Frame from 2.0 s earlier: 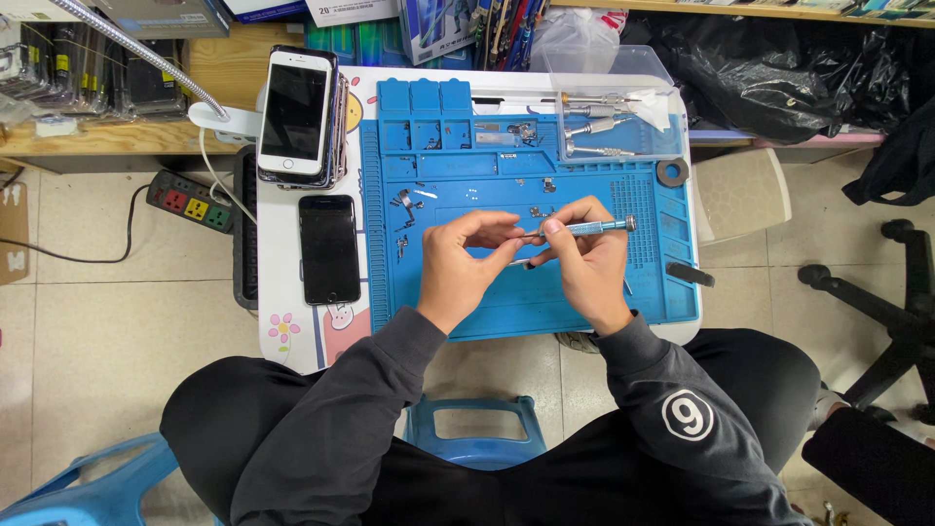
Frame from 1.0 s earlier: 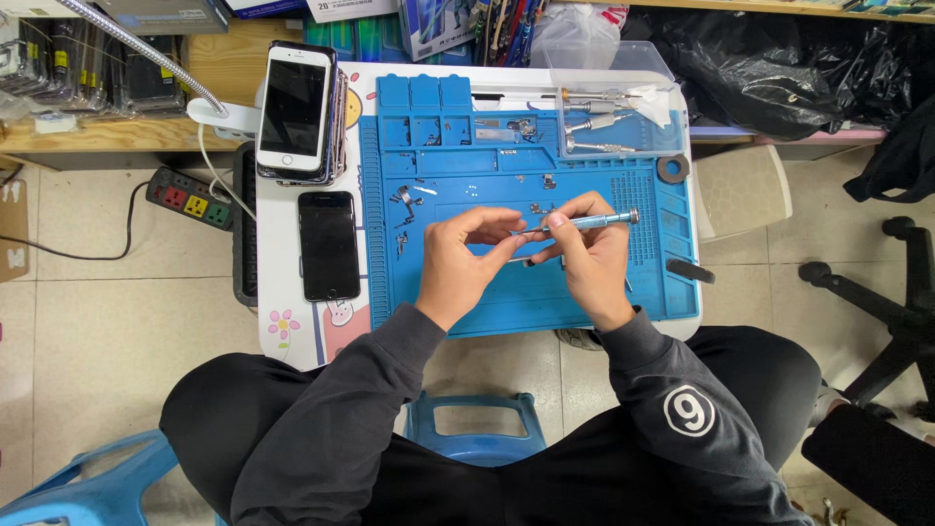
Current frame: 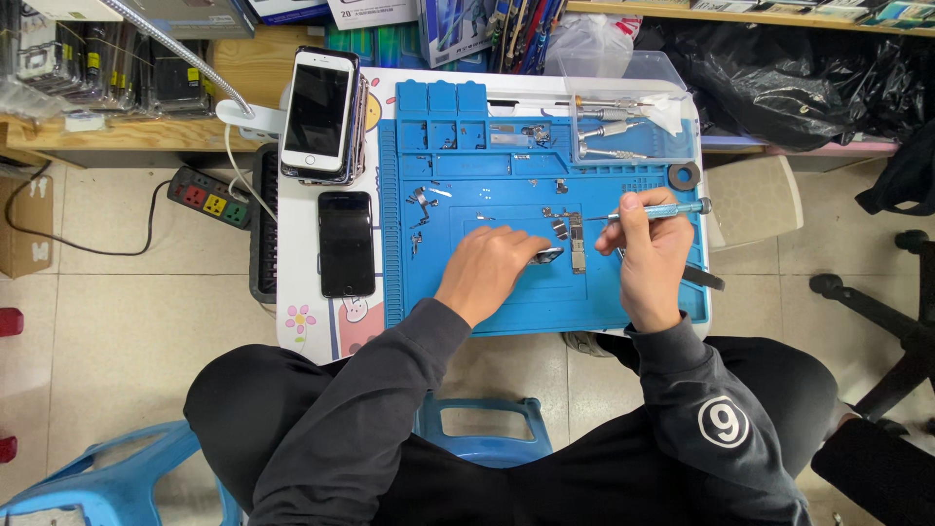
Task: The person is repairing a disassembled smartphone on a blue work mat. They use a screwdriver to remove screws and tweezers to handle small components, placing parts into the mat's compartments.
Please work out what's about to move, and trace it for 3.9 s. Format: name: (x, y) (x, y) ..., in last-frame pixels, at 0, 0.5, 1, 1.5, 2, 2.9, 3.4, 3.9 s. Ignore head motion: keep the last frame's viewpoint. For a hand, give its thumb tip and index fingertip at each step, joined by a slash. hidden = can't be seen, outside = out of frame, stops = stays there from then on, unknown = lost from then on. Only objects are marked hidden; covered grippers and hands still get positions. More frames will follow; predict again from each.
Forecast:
blue precision screwdriver: (654, 212) (657, 212) (656, 224) (638, 224) (626, 215) (562, 239) stops
left hand: (525, 251)/(541, 247) (527, 264)/(538, 242) (519, 265)/(536, 243) (514, 263)/(534, 242) (502, 256)/(520, 232) (506, 247)/(521, 237) (507, 248)/(520, 235) (513, 254)/(520, 238)
right hand: (630, 195)/(623, 208) (665, 201)/(634, 206) (650, 212)/(639, 222) (633, 213)/(619, 226) (613, 203)/(611, 213) (546, 235)/(552, 238) stops

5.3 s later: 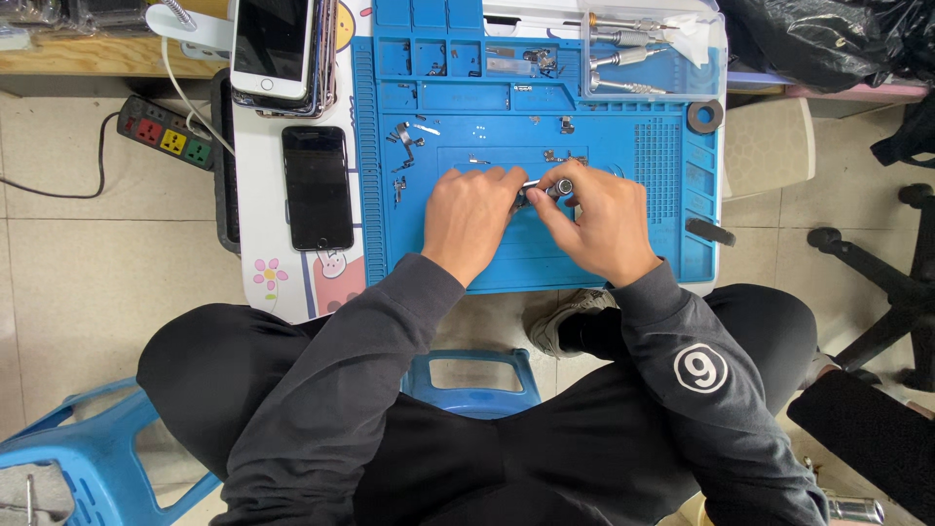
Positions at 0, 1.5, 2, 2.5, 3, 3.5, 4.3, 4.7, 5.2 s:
blue precision screwdriver: (555, 190) (535, 179) hidden hidden hidden hidden hidden hidden hidden
right hand: (540, 189)/(543, 187) (527, 171)/(522, 175) (522, 169)/(526, 172) (522, 163)/(518, 161) (518, 162)/(518, 157) (523, 165)/(518, 165) (521, 164)/(515, 159) stops

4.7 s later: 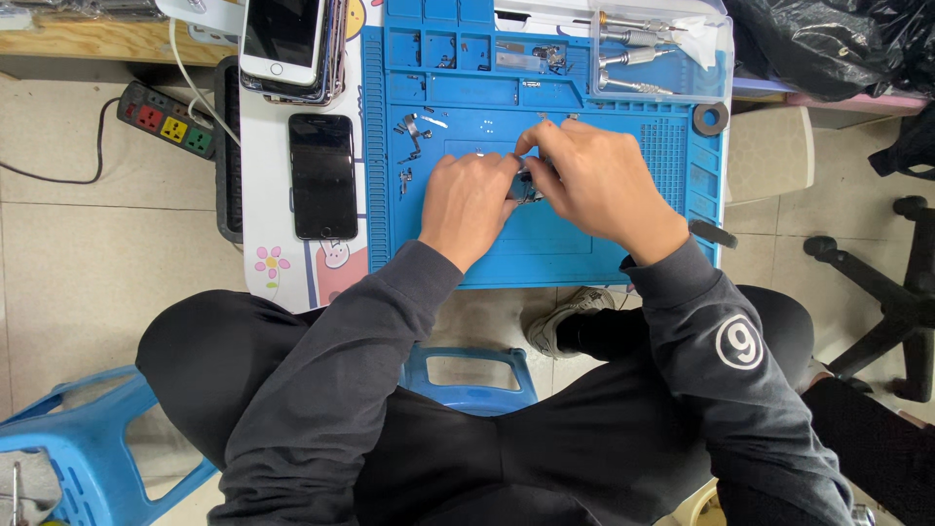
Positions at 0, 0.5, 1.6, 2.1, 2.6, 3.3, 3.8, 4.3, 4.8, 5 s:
blue precision screwdriver: hidden hidden hidden (587, 171) (606, 170) (611, 168) (623, 157) (702, 108) (718, 102) (739, 91)
opened silver phone housing: (520, 186) (524, 188) (523, 188) (527, 186) (528, 184) (529, 186) (530, 184) (532, 215) (550, 230) (550, 230)
left hand: (508, 200)/(511, 177) (505, 200)/(508, 179) (506, 198)/(509, 176) (504, 197)/(515, 171) (503, 194)/(517, 169) (509, 198)/(518, 171) (515, 197)/(518, 171) (546, 225)/(537, 186) (546, 197)/(543, 196) (547, 198)/(543, 195)
right hand: (533, 157)/(527, 151) (530, 156)/(529, 150) (529, 155)/(530, 146) (573, 161)/(573, 142) (598, 156)/(596, 144) (603, 152)/(603, 142) (614, 140)/(617, 126) (713, 77)/(718, 78) (706, 79)/(704, 95) (745, 70)/(733, 83)

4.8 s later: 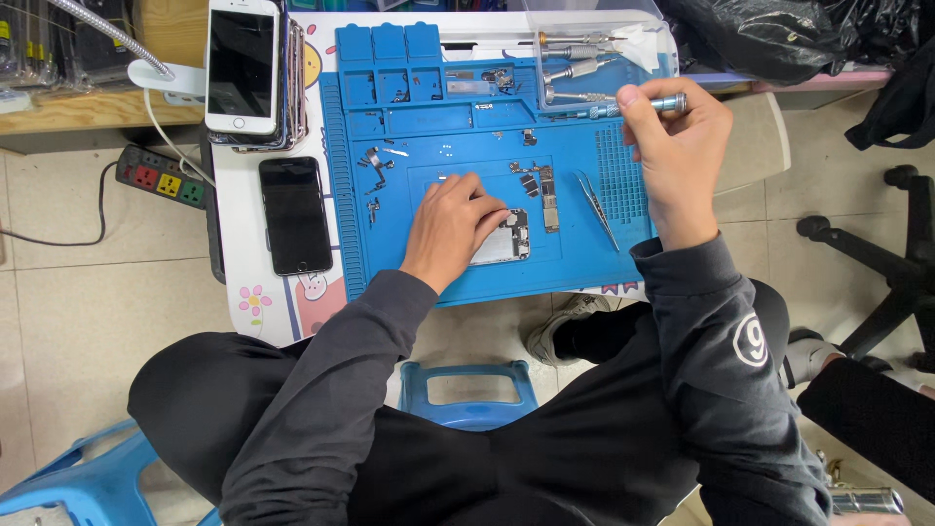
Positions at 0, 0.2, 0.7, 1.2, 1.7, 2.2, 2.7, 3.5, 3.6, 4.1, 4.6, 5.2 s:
blue precision screwdriver: (640, 107) (659, 95) (689, 129) (725, 120) (729, 121) (705, 126) (691, 123) (556, 203) (555, 204) (554, 203) (559, 200) (561, 198)
left hand: (504, 212)/(502, 211) (505, 212)/(501, 210) (501, 226)/(504, 211) (498, 119)/(492, 124) (490, 102)/(495, 120) (495, 102)/(499, 109) (510, 123)/(516, 138) (474, 205)/(489, 205) stops
right hand: (624, 88)/(627, 102) (659, 76)/(653, 87) (723, 115)/(691, 123) (745, 104)/(709, 141) (756, 104)/(715, 128) (726, 105)/(691, 128) (718, 107)/(671, 111) (527, 197)/(533, 196) stops

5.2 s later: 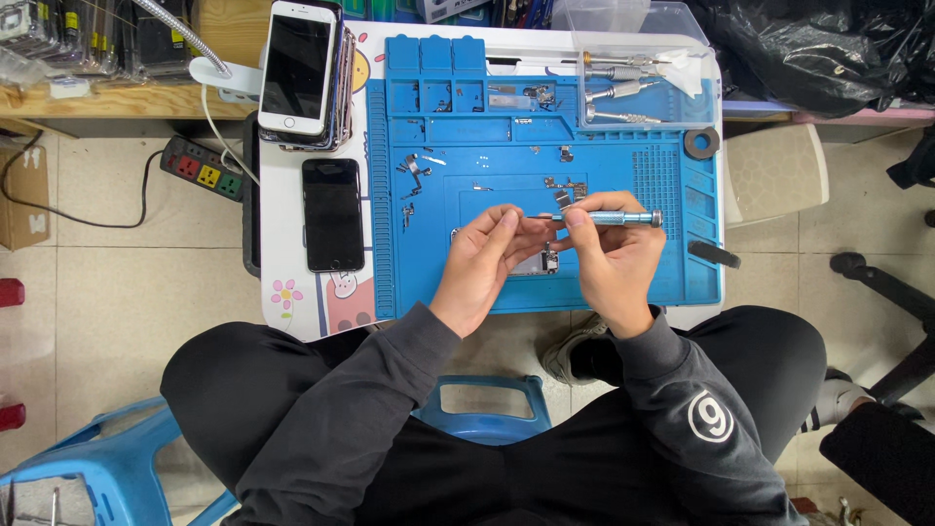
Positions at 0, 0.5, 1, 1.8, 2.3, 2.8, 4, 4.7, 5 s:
blue precision screwdriver: (602, 218) (652, 195) (653, 188) (571, 210) (547, 211) (543, 211) hidden hidden hidden
opened silver phone housing: (530, 263) (516, 252) (519, 235) (519, 221) (510, 222) stops
left hand: (513, 217)/(527, 215) (521, 275)/(509, 225) (523, 258)/(516, 213) (501, 232)/(505, 205) (497, 230)/(505, 206) (496, 229)/(505, 207) (494, 228)/(494, 208) stops
right hand: (571, 212)/(573, 213) (630, 182)/(625, 191) (639, 170)/(633, 180) (549, 199)/(554, 209) (521, 202)/(531, 216) (519, 203)/(527, 216) (515, 198)/(510, 200) (511, 196)/(507, 195) (522, 200)/(514, 195)

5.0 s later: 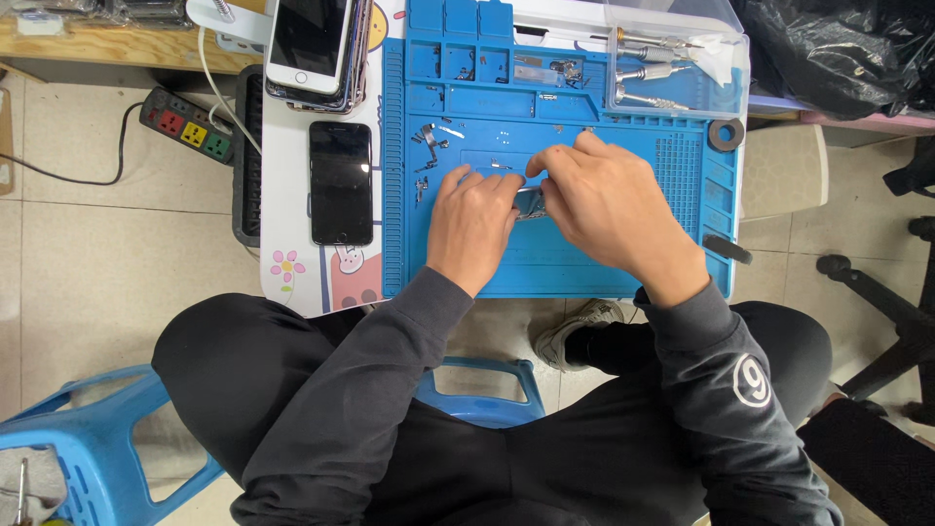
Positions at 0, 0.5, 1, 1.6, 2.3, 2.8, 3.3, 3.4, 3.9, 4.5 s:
right hand: (551, 180)/(542, 175) (539, 182)/(540, 181) (540, 176)/(546, 180) (545, 177)/(551, 183) (542, 177)/(557, 194) (544, 180)/(557, 193) (543, 183)/(552, 197) (543, 184)/(554, 194) (544, 182)/(550, 189) (626, 166)/(612, 163)

